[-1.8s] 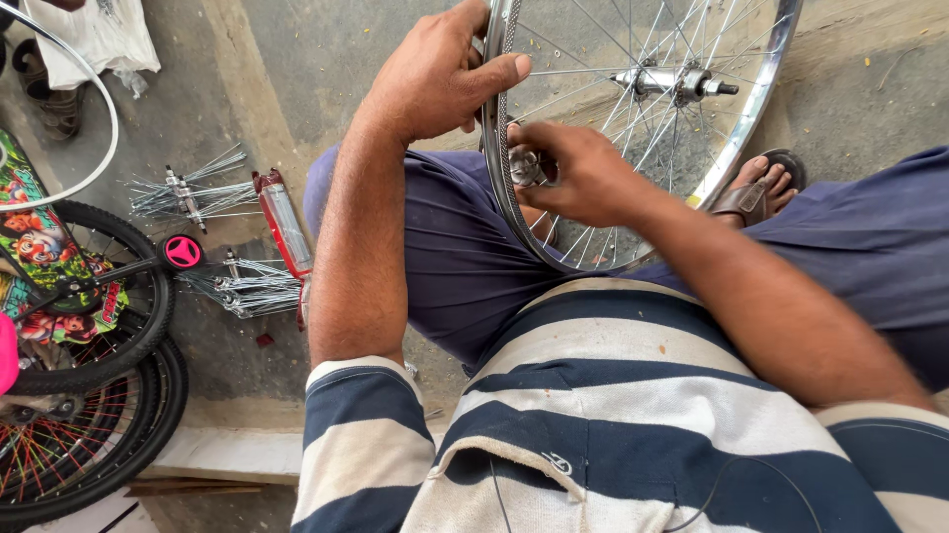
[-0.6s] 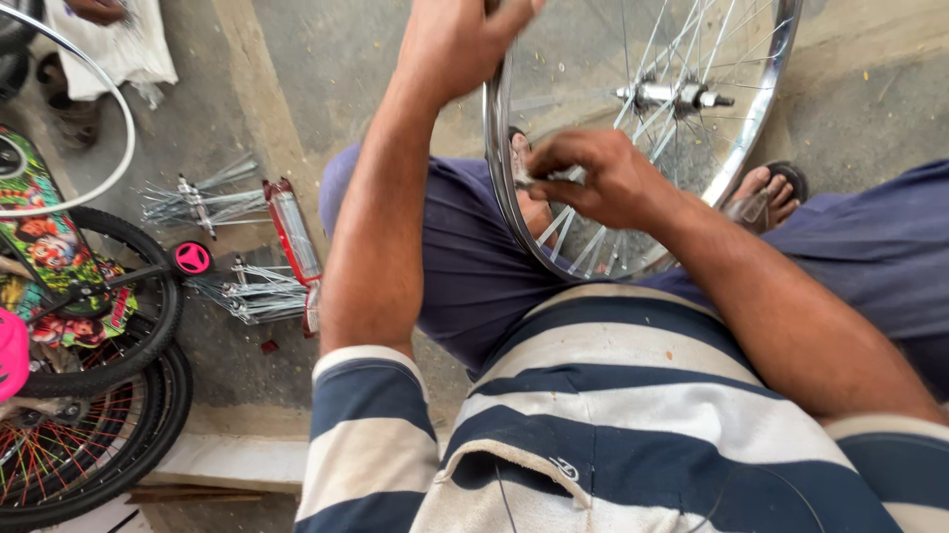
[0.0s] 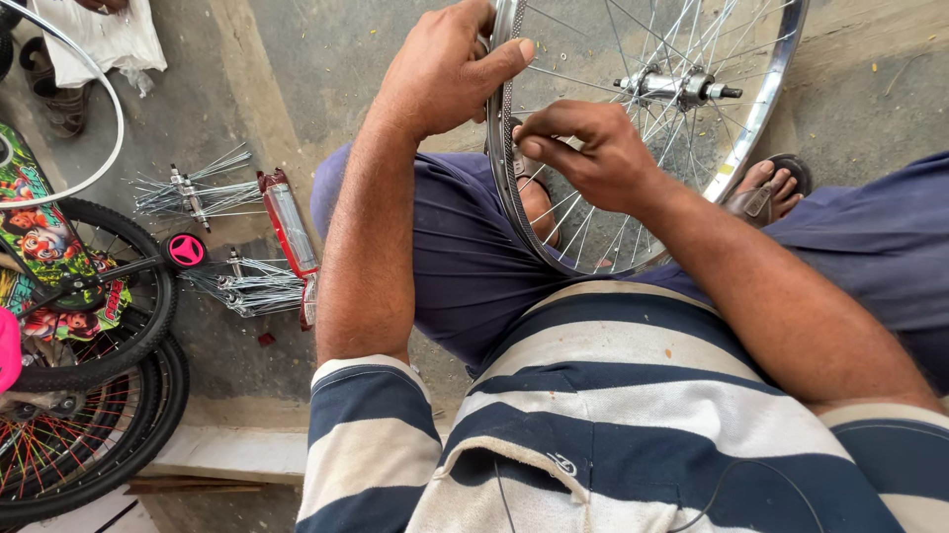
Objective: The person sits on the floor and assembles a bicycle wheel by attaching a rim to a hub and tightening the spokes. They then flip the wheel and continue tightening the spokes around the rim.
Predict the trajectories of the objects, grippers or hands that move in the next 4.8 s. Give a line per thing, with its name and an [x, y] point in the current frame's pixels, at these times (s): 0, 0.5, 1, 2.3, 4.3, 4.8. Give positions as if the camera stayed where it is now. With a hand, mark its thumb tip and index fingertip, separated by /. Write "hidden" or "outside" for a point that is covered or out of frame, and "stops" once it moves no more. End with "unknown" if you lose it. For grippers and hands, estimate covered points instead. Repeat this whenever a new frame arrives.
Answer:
small round metal spoke wrench: [522, 147] [522, 156] [521, 158] [528, 164] [530, 153] [547, 158]
left hand: [528, 47]/[500, 43] [531, 51]/[503, 42] [527, 53]/[499, 46] [536, 56]/[504, 50] [528, 24]/[490, 37] [523, 80]/[487, 73]
right hand: [527, 152]/[526, 146] [526, 177]/[525, 155] [519, 178]/[521, 155] [521, 179]/[524, 142] [522, 178]/[519, 143] [552, 186]/[554, 164]

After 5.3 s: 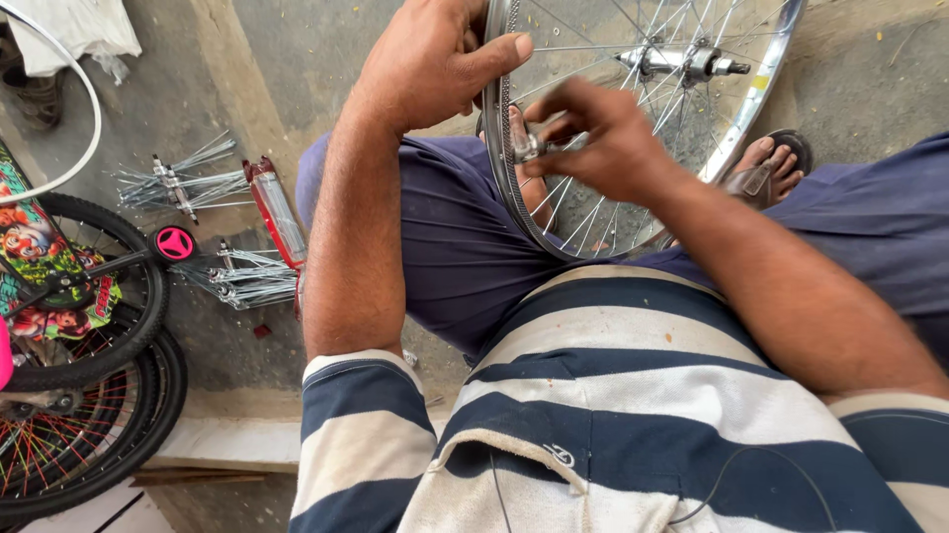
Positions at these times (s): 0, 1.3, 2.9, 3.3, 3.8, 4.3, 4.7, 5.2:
silver spoked bicycle wheel: [666, 61] [668, 67] [672, 72] [669, 79] [667, 76] [670, 78] [669, 77] [662, 84]
left hand: [524, 43]/[491, 52] [528, 44]/[491, 57] outside [532, 37]/[491, 52] [534, 40]/[497, 50] outside/[490, 57] stops
right hand: [525, 167]/[522, 129] [523, 172]/[526, 134] [535, 174]/[540, 154] [529, 147]/[525, 128] [519, 157]/[525, 124] [518, 167]/[520, 137] stops

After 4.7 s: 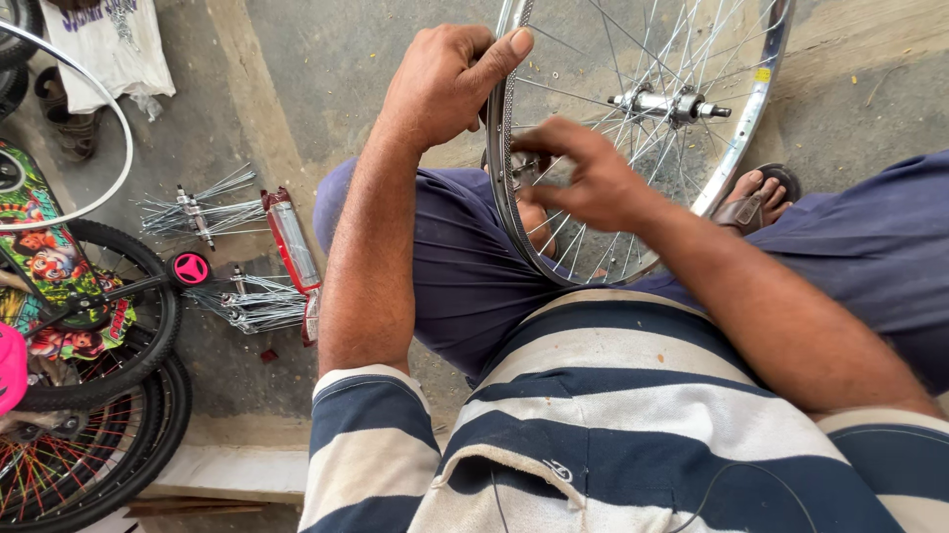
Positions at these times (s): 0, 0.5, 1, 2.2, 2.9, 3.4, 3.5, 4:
left hand: [528, 37]/[491, 87] [526, 41]/[488, 89] [530, 47]/[494, 88] [533, 24]/[498, 58] [526, 81]/[495, 61] [533, 63]/[503, 61] [532, 62]/[505, 55] [527, 52]/[502, 76]

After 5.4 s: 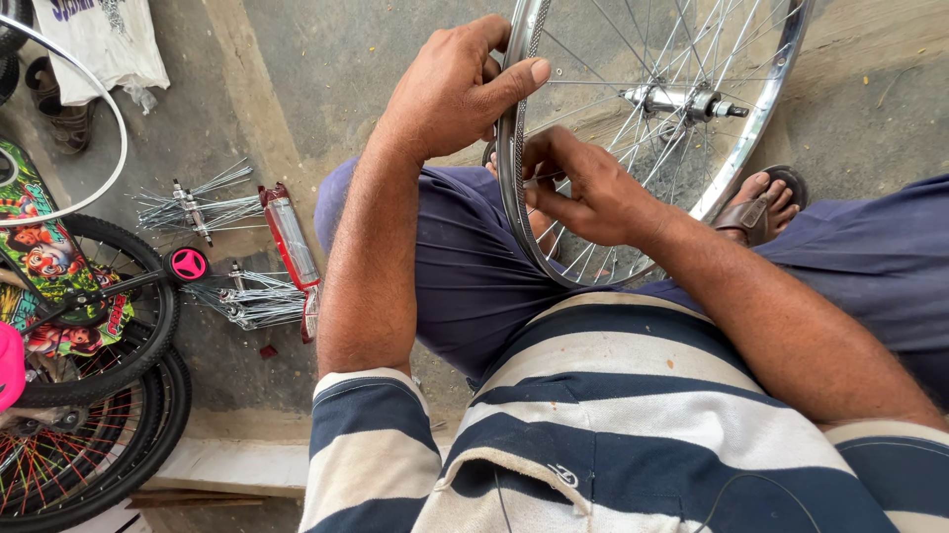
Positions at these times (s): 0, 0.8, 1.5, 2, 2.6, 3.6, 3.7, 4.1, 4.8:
silver spoked bicycle wheel: [669, 101] [658, 71] outside [641, 28] [665, 92] [675, 96] stops
small round metal spoke wrench: [534, 172] [603, 137] [635, 121] [620, 122] [580, 124] [570, 121] [565, 122] [560, 126] [534, 131]
left hand: [548, 69]/[517, 50] outside outside [529, 32]/outside [515, 5]/[502, 49] [527, 36]/[494, 72] [529, 34]/[495, 73] [526, 34]/[494, 74] [536, 34]/[504, 70]
right hand: [527, 187]/[530, 173] [631, 122]/[639, 89] [635, 140]/[636, 127] outside [561, 152]/[575, 121] [548, 154]/[569, 121] [548, 158]/[565, 121] [550, 156]/[565, 129] [545, 140]/[534, 133]

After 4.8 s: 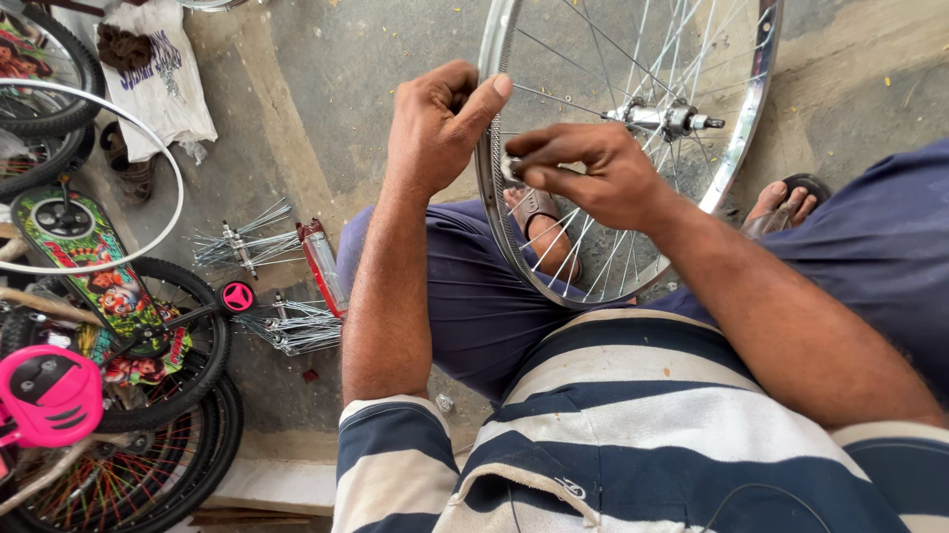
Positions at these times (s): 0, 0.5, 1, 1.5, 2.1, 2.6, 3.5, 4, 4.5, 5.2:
silver spoked bicycle wheel: [647, 117] [618, 140] [635, 129] [639, 132] [649, 129] [645, 128] [650, 137] [648, 127] stops
small round metal spoke wrench: [513, 167] [521, 176] [520, 179] [529, 181] [522, 180] [530, 181] [536, 209] [525, 184] stops
left hand: [505, 80]/[483, 113] [511, 86]/[489, 112] [512, 84]/[485, 119] [514, 88]/[482, 124] [516, 88]/[491, 123] [516, 88]/[491, 123] [534, 83]/[501, 74] [499, 83]/[503, 120] stops
right hand: [523, 175]/[515, 168] [528, 199]/[519, 168] [518, 204]/[520, 176] [521, 204]/[528, 169] [517, 204]/[520, 179] [520, 204]/[525, 169] [541, 216]/[539, 198] [530, 190]/[523, 181] [522, 217]/[523, 191] [523, 219]/[523, 190]

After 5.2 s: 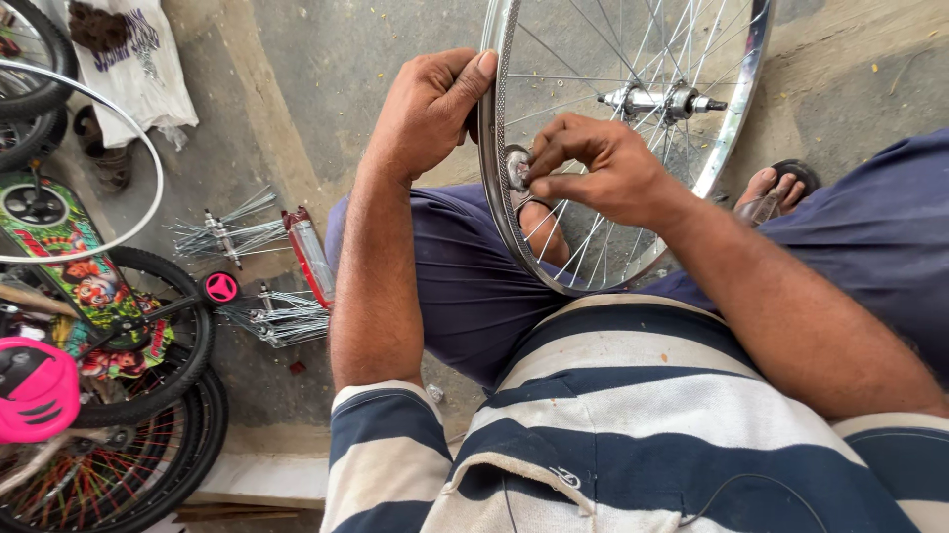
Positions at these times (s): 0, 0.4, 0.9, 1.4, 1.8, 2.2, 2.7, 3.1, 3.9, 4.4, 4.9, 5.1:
small round metal spoke wrench: [517, 169] [518, 172] [523, 172] [518, 167] [506, 166] [539, 145] [510, 161] [509, 159] [508, 169] [513, 174] stops
left hand: [493, 52]/[494, 98] [493, 53]/[492, 101] [493, 50]/[490, 99] [489, 48]/[492, 96] [476, 17]/[475, 61] [506, 80]/[469, 74] [511, 76]/[471, 92] [509, 77]/[471, 92] [506, 44]/[471, 85] [506, 48]/[475, 86] stops
right hand: [514, 198]/[513, 168] [514, 190]/[522, 169] [520, 193]/[521, 153] [514, 193]/[514, 166] [508, 188]/[501, 165] [545, 174]/[544, 154] [522, 167]/[515, 152] [512, 185]/[513, 163] [503, 194]/[504, 165] [512, 193]/[512, 158] [508, 198]/[503, 159] [512, 197]/[516, 163]

